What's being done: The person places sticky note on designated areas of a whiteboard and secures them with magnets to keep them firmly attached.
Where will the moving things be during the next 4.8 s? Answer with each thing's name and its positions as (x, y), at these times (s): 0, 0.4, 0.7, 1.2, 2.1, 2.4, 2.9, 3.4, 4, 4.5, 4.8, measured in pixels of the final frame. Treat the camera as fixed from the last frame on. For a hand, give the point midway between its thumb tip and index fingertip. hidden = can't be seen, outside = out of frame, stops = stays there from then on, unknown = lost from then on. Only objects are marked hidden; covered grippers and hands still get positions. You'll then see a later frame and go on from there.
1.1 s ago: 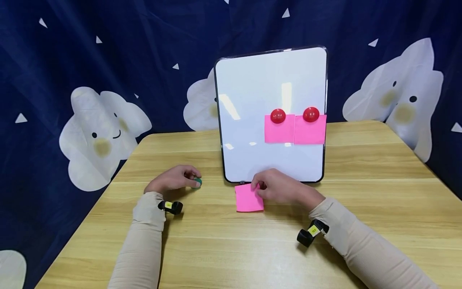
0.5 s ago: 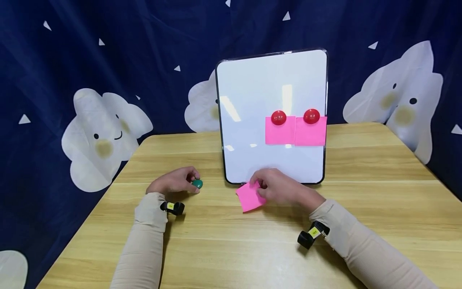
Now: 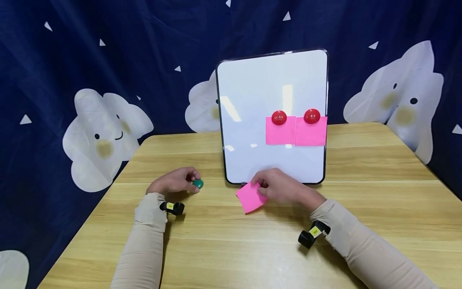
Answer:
pink sticky note: (251, 197) (252, 197) (252, 198) (252, 198) (251, 195) (252, 193) (252, 188) (252, 181) (252, 171) (251, 162) (250, 155)
right hand: (254, 190) (254, 189) (254, 188) (253, 188) (254, 186) (254, 184) (254, 180) (256, 173) (257, 166) (257, 156) (257, 148)

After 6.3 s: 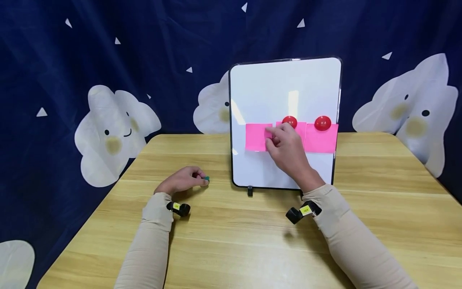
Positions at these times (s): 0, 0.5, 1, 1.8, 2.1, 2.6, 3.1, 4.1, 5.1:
green round magnet: (206, 179) (206, 177) (208, 167) (210, 156) (213, 155) (216, 148) (224, 144) (243, 134) (255, 126)
left hand: (204, 183) (204, 181) (206, 170) (210, 159) (212, 157) (216, 150) (225, 146) (244, 134) (256, 127)

